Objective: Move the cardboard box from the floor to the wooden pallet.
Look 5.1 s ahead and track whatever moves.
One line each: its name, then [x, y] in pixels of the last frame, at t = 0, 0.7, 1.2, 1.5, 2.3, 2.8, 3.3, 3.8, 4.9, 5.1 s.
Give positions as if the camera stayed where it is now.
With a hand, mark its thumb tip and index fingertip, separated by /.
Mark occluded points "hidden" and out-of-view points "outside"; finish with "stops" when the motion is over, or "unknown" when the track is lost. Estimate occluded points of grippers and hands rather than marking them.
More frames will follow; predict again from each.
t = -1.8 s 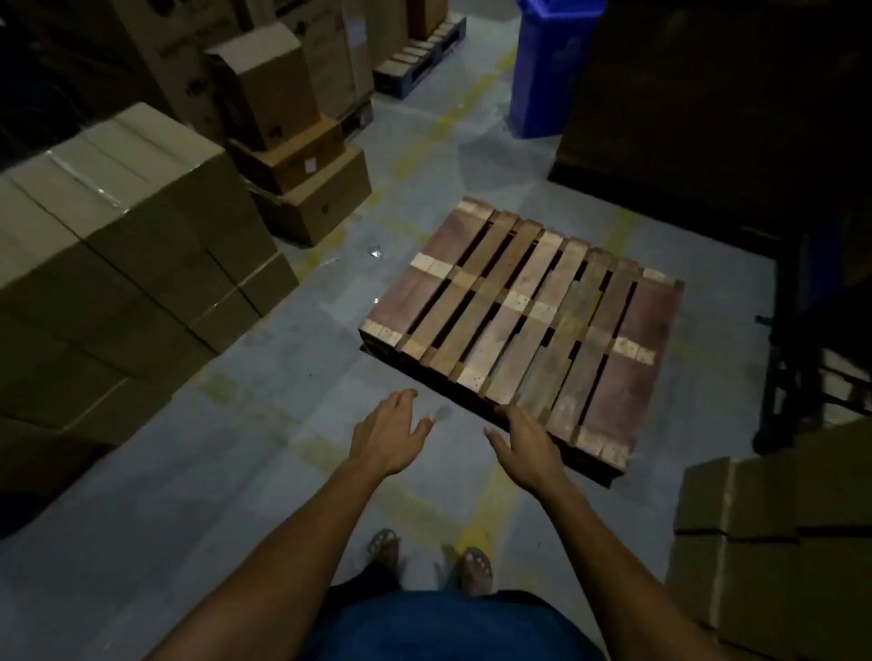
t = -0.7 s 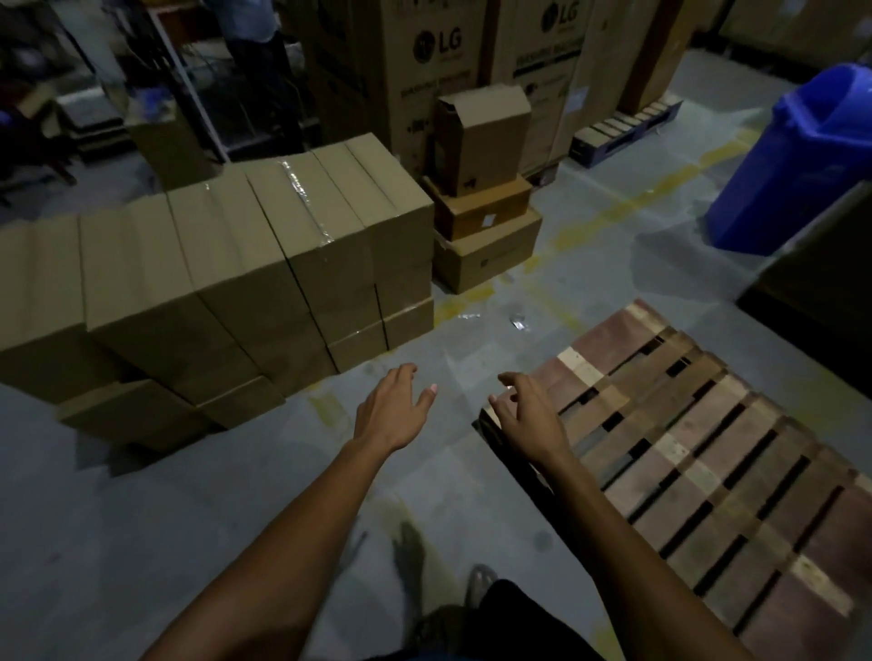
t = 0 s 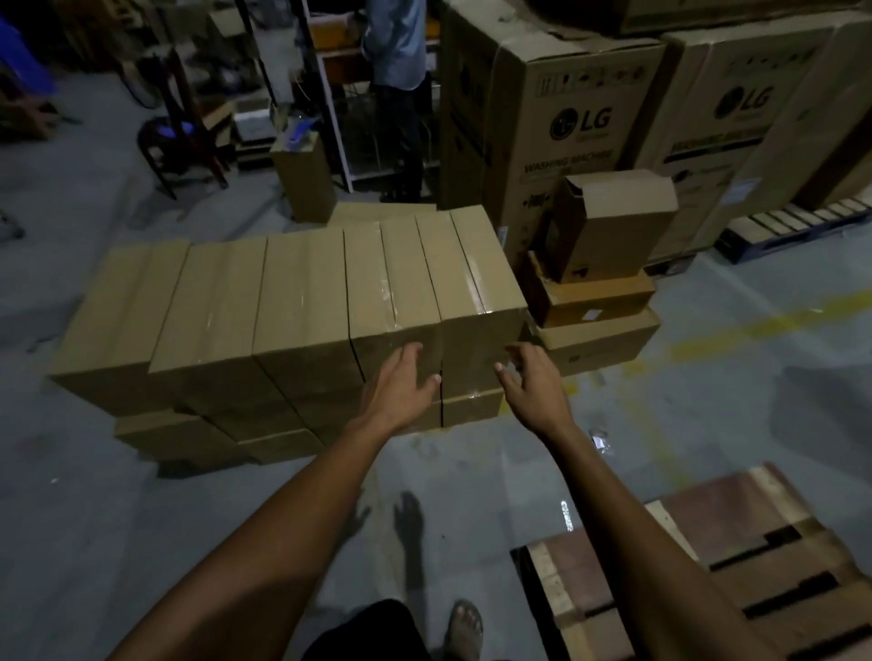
taped brown cardboard box: [471, 282] [471, 282] [471, 282] [463, 283] [474, 283] [518, 285] [623, 351] [756, 440] [772, 480] [763, 488]
left hand: [438, 378]/[420, 344] [445, 257]/[432, 242] [444, 254]/[431, 244] [454, 260]/[435, 247] [464, 260]/[442, 236] [496, 253]/[480, 218] [597, 302]/[589, 255] [762, 384]/[760, 333] [786, 457]/[783, 426] [771, 466]/[767, 435]
right hand: [498, 365]/[508, 349] [467, 249]/[475, 241] [460, 251]/[473, 244] [465, 259]/[478, 244] [489, 245]/[513, 229] [531, 246]/[572, 232] [643, 320]/[698, 322] [817, 433]/outside [824, 508]/[860, 515] [812, 518]/[846, 521]

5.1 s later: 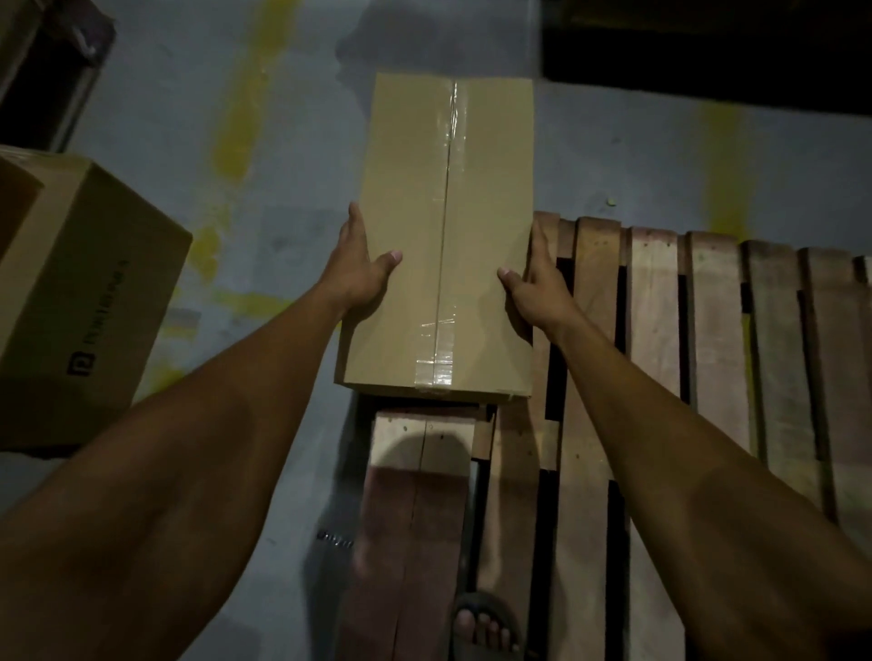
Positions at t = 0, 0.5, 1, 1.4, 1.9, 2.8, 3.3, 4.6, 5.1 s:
taped brown cardboard box: [444, 234] [446, 234] [449, 236] [452, 263] stops
left hand: [396, 250]/[347, 202] [382, 245]/[346, 199] [382, 274]/[355, 231] [317, 325]/[302, 295] unknown
right hand: [501, 269]/[530, 219] [499, 273]/[525, 236] [500, 303]/[519, 275] [495, 367]/[514, 328] unknown

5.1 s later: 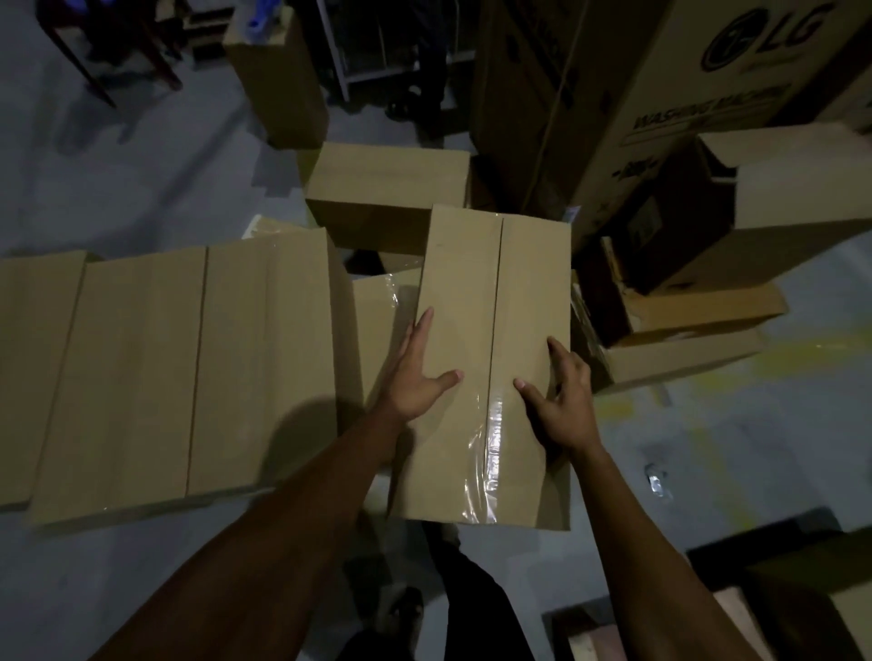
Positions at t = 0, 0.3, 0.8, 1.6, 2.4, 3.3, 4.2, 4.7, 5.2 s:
taped brown cardboard box: [490, 365] [526, 427] outside outside outside outside outside outside outside
left hand: [465, 372]/[431, 306] [488, 451]/[457, 362] outside/[662, 607] outside outside outside outside outside outside
right hand: [519, 383]/[553, 341] [561, 471]/[613, 420] outside outside outside outside outside outside outside

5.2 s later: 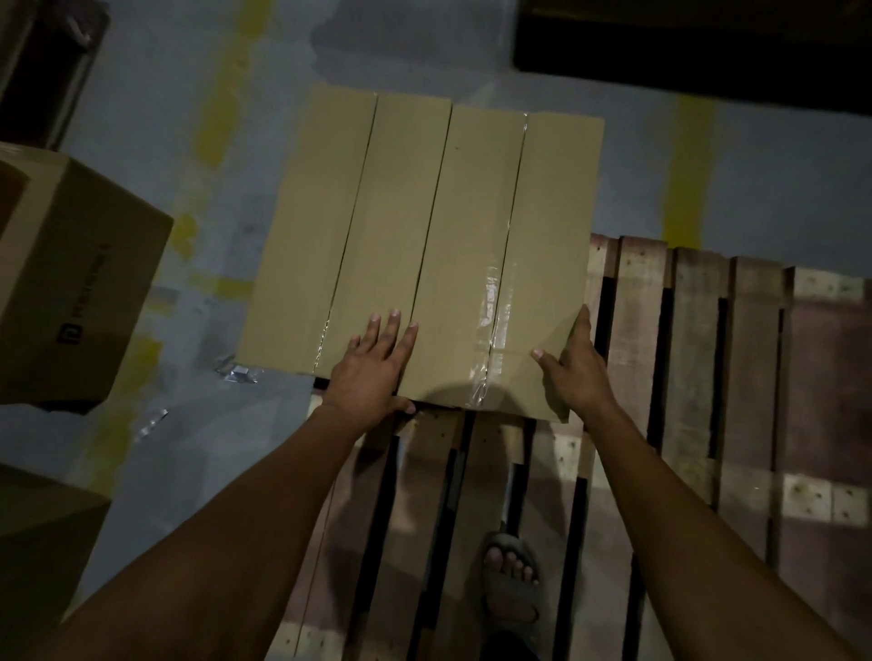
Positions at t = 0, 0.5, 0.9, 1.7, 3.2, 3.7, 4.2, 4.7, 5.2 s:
taped brown cardboard box: [504, 259] [506, 257] [506, 256] [488, 239] stops
left hand: [416, 405]/[408, 317] [403, 399]/[407, 319] [400, 397]/[408, 322] outside unknown
right hand: [533, 351]/[582, 303] [533, 348]/[580, 305] [535, 359]/[574, 316] outside unknown

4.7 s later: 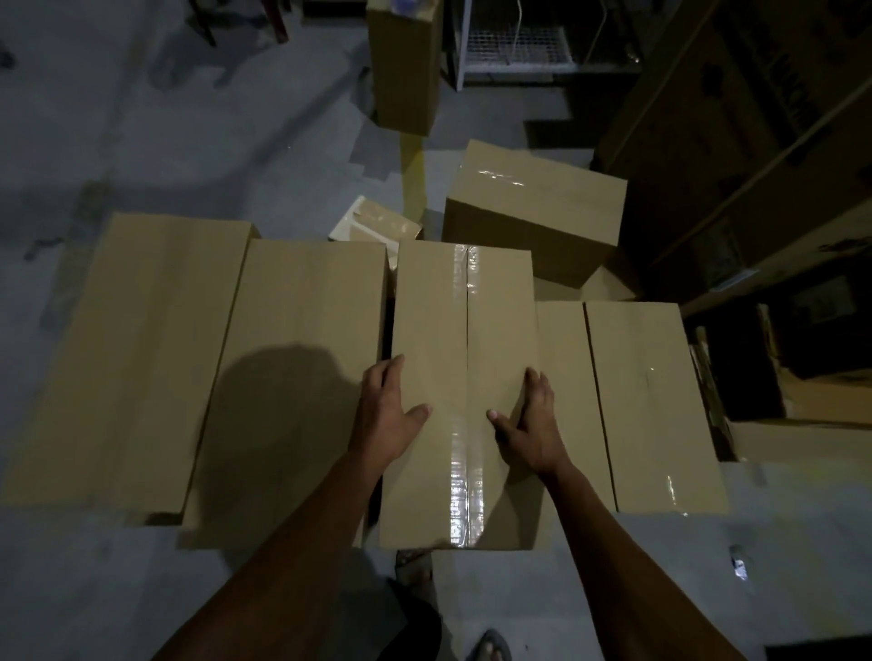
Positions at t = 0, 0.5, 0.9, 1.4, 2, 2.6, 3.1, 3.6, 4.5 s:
taped brown cardboard box: [463, 391] [530, 412] [753, 557] outside outside outside outside outside outside
left hand: [427, 408]/[396, 360] [508, 426]/[476, 363] [793, 615]/[755, 493] outside unknown
right hand: [489, 411]/[529, 371] [593, 431]/[624, 398] outside unknown

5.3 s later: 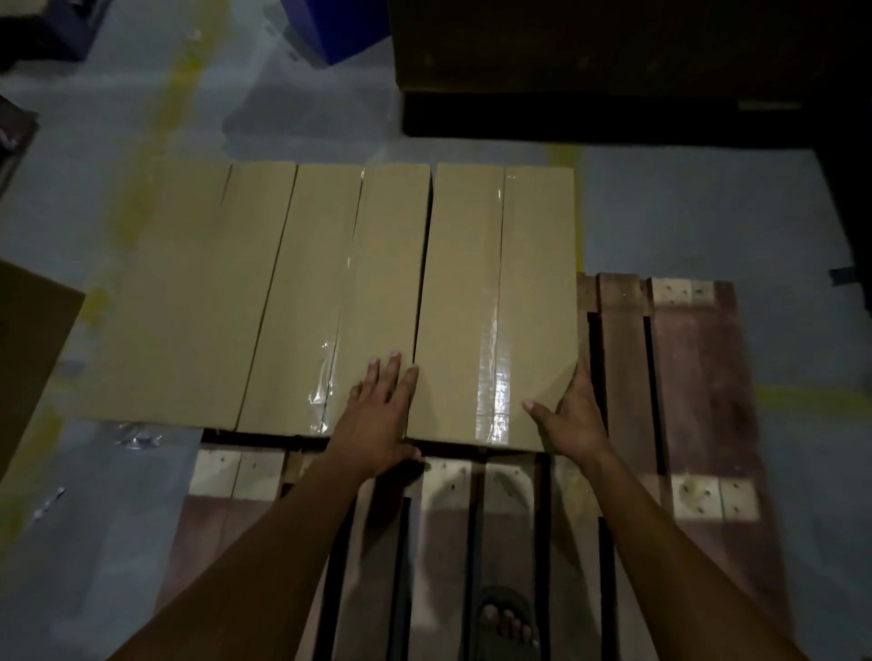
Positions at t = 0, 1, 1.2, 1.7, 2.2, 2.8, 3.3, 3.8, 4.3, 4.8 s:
left hand: [423, 451]/[409, 360] [411, 444]/[410, 366] [410, 446]/[409, 366] [395, 477]/[384, 400] outside unknown
right hand: [519, 405]/[575, 355] [533, 413]/[574, 353] [531, 413]/[569, 353] [512, 466]/[517, 414] outside unknown

